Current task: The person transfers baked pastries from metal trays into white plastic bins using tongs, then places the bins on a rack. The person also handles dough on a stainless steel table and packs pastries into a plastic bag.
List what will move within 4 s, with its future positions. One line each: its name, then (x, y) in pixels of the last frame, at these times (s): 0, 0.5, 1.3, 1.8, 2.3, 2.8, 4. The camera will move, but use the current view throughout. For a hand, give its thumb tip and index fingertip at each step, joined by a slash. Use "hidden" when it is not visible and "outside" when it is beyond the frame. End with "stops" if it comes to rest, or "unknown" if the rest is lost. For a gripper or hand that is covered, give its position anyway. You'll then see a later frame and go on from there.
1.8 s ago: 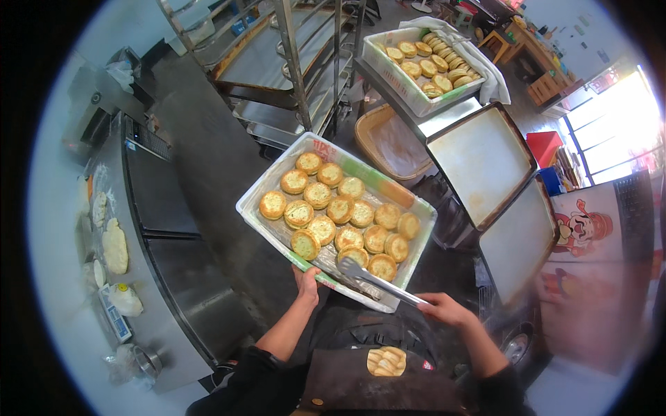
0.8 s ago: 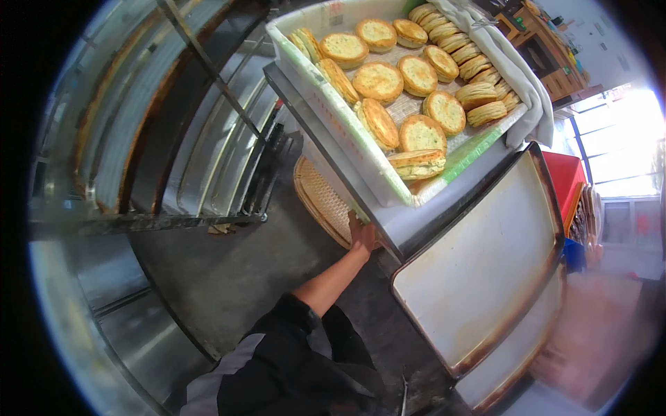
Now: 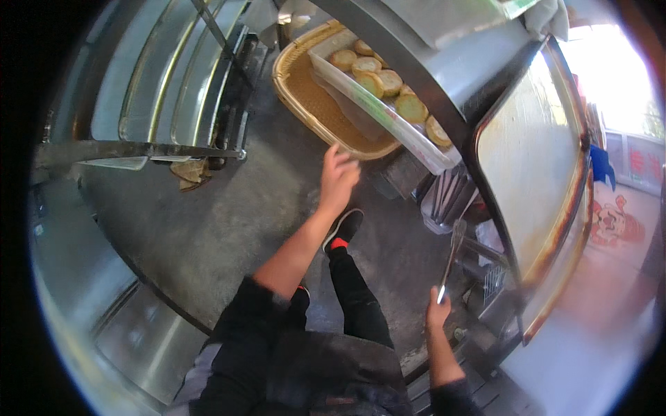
metal tongs: (451, 262) (444, 199) (443, 195) hidden hidden hidden hidden
gray oven glove: (401, 175) (401, 175) (399, 175) (323, 329) outside hidden hidden
gray oven glove: hidden (388, 185) (391, 199) (360, 326) (444, 385) outside (605, 360)
left hand: (357, 165)/(339, 143) (305, 257)/(303, 248) (392, 188)/(390, 186) (337, 308)/(324, 294) outside/(376, 395) outside (635, 255)/(600, 263)
right hand: (434, 288)/(438, 293) (441, 220)/(461, 225) (405, 186)/(412, 192) (378, 330)/(398, 314) (457, 414)/(411, 364) unknown

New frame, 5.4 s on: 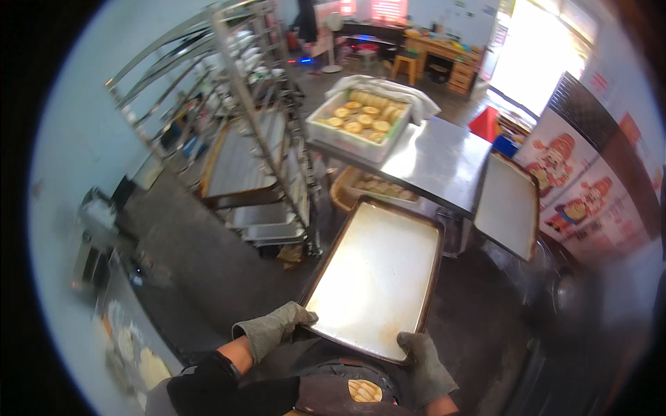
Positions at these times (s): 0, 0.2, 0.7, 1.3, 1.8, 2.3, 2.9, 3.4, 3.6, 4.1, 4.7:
metal baking tray with browned rim: (375, 279) (336, 304) (227, 297) (216, 257) (223, 235) (240, 153) (254, 124) stops
metal baking tray with browned rim: (507, 205) (507, 205) (507, 205) (507, 205) (507, 205) (507, 205) (507, 202) (444, 256) (363, 266) (293, 217) (266, 159)
gray oven glove: (273, 329) (251, 364) (190, 389) (162, 347) (164, 331) (201, 220) (224, 178) (268, 262) (272, 290) (196, 258) (175, 222)
gray oven glove: (425, 366) (403, 385) (319, 360) (279, 349) (282, 318) (346, 237) (487, 261) (453, 344) (391, 374) (299, 356) (223, 250)
left hand: (316, 334)/(314, 323) (285, 370)/(288, 353) (207, 365)/(210, 360) (179, 323)/(184, 322) (182, 303)/(188, 301) (203, 173)/(211, 169) (236, 148)/(243, 150) (300, 232)/(308, 243) (305, 257)/(321, 270) (209, 208)/(228, 207) (183, 169)/(205, 169)
right hand: (405, 335)/(400, 323) (371, 362)/(368, 346) (270, 342)/(269, 326) (236, 316)/(241, 298) (239, 282)/(244, 266) (331, 191)/(333, 194) (503, 240)/(494, 236) (463, 310)/(452, 309) (389, 330)/(388, 317) (276, 299)/(280, 280) (187, 209)/(192, 222)

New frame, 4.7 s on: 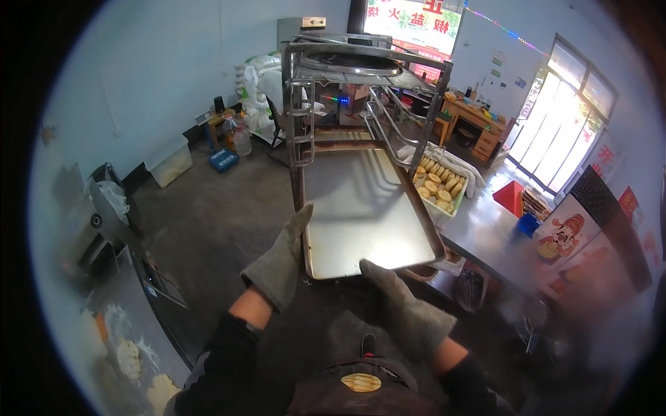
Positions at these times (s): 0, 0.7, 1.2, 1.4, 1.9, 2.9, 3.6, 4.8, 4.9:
metal baking tray with browned rim: (364, 211) (342, 154) stops
gray oven glove: (281, 262) (333, 273) (341, 300) (334, 307) (342, 290) (339, 289) (343, 266) stops
gray oven glove: (408, 310) (390, 204) (376, 287) (365, 297) (361, 292) (345, 267) stops
left hand: (311, 209)/(328, 213) (331, 240)/(337, 245) (349, 260)/(360, 259) (333, 265)/(347, 261) (352, 269)/(352, 268) (341, 260)/(341, 259) (340, 317)/(343, 318) (315, 317)/(310, 320) (363, 377)/(366, 382)
right hand: (378, 270)/(353, 278) (363, 177)/(360, 184) (390, 291)/(380, 289) (404, 311)/(406, 301) (376, 287)/(363, 295) (356, 255)/(355, 254) (368, 260)/(369, 259) (425, 323)/(425, 325) (450, 365)/(450, 367)

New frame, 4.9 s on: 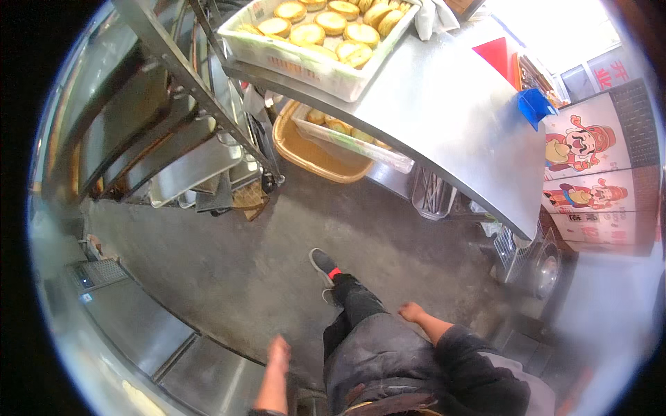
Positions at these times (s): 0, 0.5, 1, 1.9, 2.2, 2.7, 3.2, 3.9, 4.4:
small floured dough: (105, 376) (105, 376) (105, 376) (105, 376) (105, 376) (103, 372) (108, 374) (94, 355) (94, 355)
left hand: (280, 338)/(284, 344) (351, 376)/(354, 373) (375, 367)/(378, 364) (228, 381)/(230, 376) (198, 383)/(201, 377) (172, 396)/(187, 399) (161, 402)/(169, 405) (164, 398)/(173, 395) (168, 407)/(175, 405)
right hand: (397, 310)/(399, 308) (395, 262)/(396, 261) (360, 215)/(363, 212) (137, 303)/(139, 300) (102, 321)/(102, 319) (104, 351)/(96, 344) (109, 362)/(107, 355) (135, 374)/(132, 369) (133, 389)/(124, 384)

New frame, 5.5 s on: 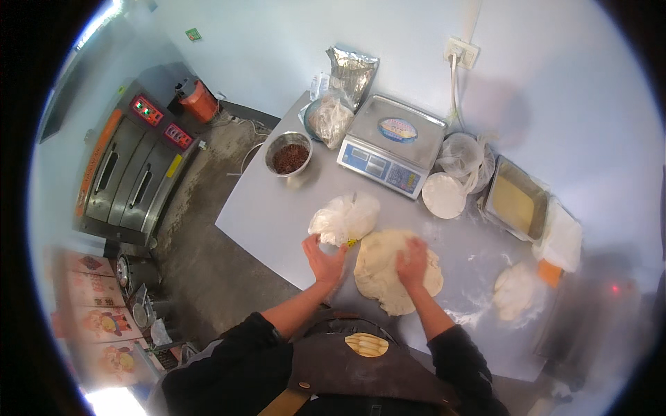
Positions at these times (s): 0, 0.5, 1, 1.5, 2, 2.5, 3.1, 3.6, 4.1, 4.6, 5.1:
smiley plastic bag with dough: (344, 219) (333, 217) (327, 214) (329, 219) (327, 227) (324, 229) (330, 240) (330, 239) (329, 242) (326, 242) (324, 236)
left hand: (343, 243)/(323, 230) (294, 203)/(300, 199) (289, 189)/(290, 185) (316, 228)/(326, 217) (311, 213)/(309, 199) (303, 217)/(306, 206) (323, 243)/(327, 228) (303, 252)/(328, 256) (306, 262)/(323, 261) (296, 255)/(308, 249) (282, 248)/(299, 242)
right hand: (398, 253)/(408, 235) (384, 218)/(389, 213) (352, 236)/(360, 234) (334, 231)/(335, 225) (333, 263)/(334, 249) (321, 264)/(339, 244) (323, 256)/(342, 250) (340, 272)/(342, 268) (331, 268)/(330, 258) (350, 267)/(355, 252) (353, 242)/(367, 228)

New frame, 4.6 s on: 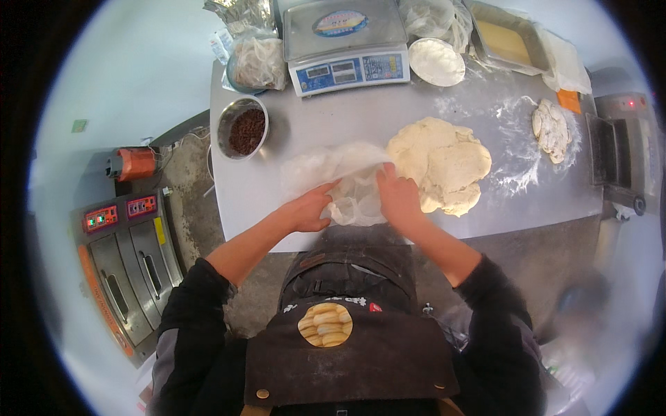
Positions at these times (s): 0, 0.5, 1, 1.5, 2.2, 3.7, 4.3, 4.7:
smiley plastic bag with dough: (346, 185) (339, 181) (348, 173) (342, 159) (341, 119) hidden hidden hidden
left hand: (328, 222)/(335, 206) (309, 225)/(321, 206) (304, 200)/(302, 174) (317, 161)/(323, 154) (326, 211)/(322, 201) (520, 308)/(521, 305) (555, 324)/(548, 321) (530, 400)/(527, 403)
right hand: (389, 194)/(384, 174) (378, 167)/(382, 143) (378, 167)/(403, 143) (352, 153)/(356, 145) (396, 222)/(399, 211) (438, 348)/(436, 347) (551, 367)/(548, 374) (526, 386)/(532, 377)

